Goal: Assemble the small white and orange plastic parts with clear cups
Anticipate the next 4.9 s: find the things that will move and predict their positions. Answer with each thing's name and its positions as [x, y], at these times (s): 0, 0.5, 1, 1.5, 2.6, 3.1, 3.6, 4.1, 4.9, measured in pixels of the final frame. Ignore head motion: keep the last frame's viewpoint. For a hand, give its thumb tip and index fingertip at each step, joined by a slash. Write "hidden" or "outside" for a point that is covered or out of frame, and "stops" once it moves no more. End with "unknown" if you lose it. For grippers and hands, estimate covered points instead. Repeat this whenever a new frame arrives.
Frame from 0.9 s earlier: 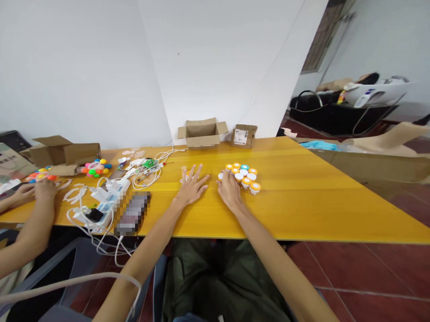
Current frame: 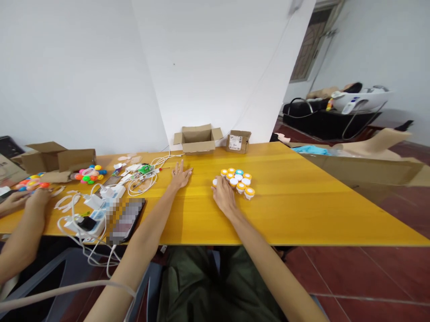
white round plastic cap: [215, 182] [210, 182] [206, 185] [205, 185] [200, 185] [198, 185] [198, 185] [198, 185] [195, 176]
left hand: [191, 172]/[192, 169] [193, 174]/[195, 168] [210, 188]/[212, 181] [205, 185]/[204, 184] [204, 185]/[204, 185] [202, 181]/[201, 188] [202, 179]/[199, 189] [202, 179]/[199, 189] [192, 173]/[192, 179]
right hand: [214, 188]/[211, 180] [210, 187]/[207, 179] [207, 192]/[206, 182] [202, 189]/[203, 184] [203, 184]/[202, 189] [201, 186]/[203, 189] [200, 187]/[204, 188] [200, 186]/[203, 189] [204, 186]/[209, 187]

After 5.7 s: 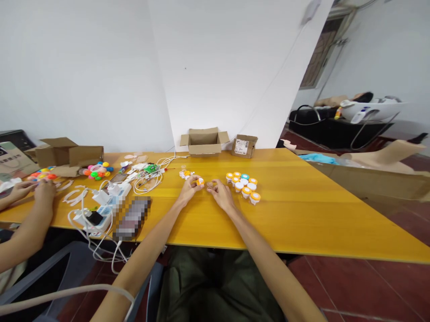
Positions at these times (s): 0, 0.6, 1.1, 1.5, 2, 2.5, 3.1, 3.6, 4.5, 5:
white round plastic cap: [200, 181] [203, 181] [204, 184] [204, 187] [205, 189] [206, 190] [207, 190] [198, 182] [202, 184] [202, 185]
orange round plastic part: [200, 184] [204, 186] [209, 188] [208, 189] [209, 190] [209, 191] [210, 191] [212, 186] [216, 192] [215, 190]
left hand: [204, 186]/[200, 180] [208, 188]/[203, 182] [208, 186]/[204, 186] [209, 189]/[205, 189] [209, 190]/[207, 190] [209, 191]/[208, 190] [210, 190]/[208, 190] [202, 182]/[202, 182] stops
right hand: [207, 190]/[207, 184] [204, 191]/[204, 183] [205, 192]/[201, 185] [203, 194]/[201, 189] [204, 193]/[200, 191] [204, 194]/[201, 193] [205, 194]/[202, 193] [209, 189]/[209, 184] [214, 195]/[212, 194] [210, 192]/[211, 190]

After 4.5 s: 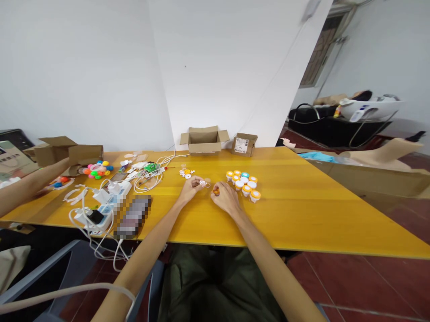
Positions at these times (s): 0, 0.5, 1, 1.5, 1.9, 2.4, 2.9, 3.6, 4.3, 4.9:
right hand: [214, 194]/[212, 193] [210, 191]/[211, 188] [207, 185]/[207, 190] [208, 185]/[207, 191] [208, 183]/[209, 194] [209, 183]/[208, 194] [209, 182]/[209, 194] [211, 183]/[209, 188] [208, 184]/[203, 186] [208, 185]/[205, 188]

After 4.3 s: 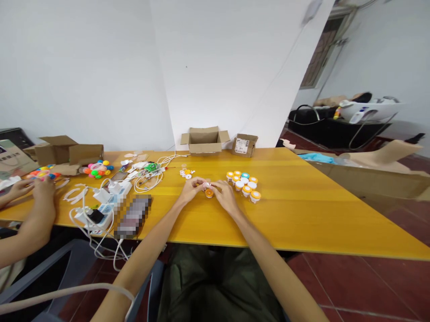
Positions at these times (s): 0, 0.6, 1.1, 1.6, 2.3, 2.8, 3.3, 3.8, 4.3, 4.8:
right hand: [208, 185]/[203, 187] [208, 185]/[205, 188] [209, 184]/[208, 192] [210, 183]/[208, 192] [213, 185]/[212, 189] [212, 189]/[207, 189] [211, 188]/[207, 190] stops

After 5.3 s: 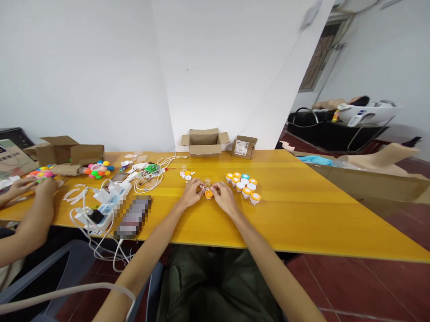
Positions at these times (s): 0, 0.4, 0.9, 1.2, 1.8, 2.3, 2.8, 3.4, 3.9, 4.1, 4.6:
white round plastic cap: [203, 188] [202, 188] [202, 188] [204, 188] [206, 190] [206, 189] [205, 189] [203, 186] [197, 179] [197, 179] [203, 185]
orange round plastic part: [209, 194] [209, 192] [212, 189] [210, 187] [210, 188] [210, 188] [209, 188] [211, 185] [210, 191] [210, 193] [209, 194]
left hand: [204, 191]/[206, 188] [203, 189]/[206, 188] [203, 193]/[208, 188] [210, 196]/[209, 187] [208, 193]/[208, 189] [211, 192]/[208, 189] [211, 193]/[208, 189] [208, 191]/[204, 184] [202, 183]/[197, 178] [202, 184]/[198, 178] [208, 190]/[204, 183]
right hand: [210, 189]/[209, 192] [206, 195]/[206, 193] [210, 190]/[209, 189] [208, 189]/[208, 188] [205, 191]/[205, 188] [205, 190]/[206, 189] [206, 188]/[207, 188] [210, 184]/[208, 184] [206, 194]/[205, 194] [204, 196]/[205, 197] [210, 187]/[206, 190]

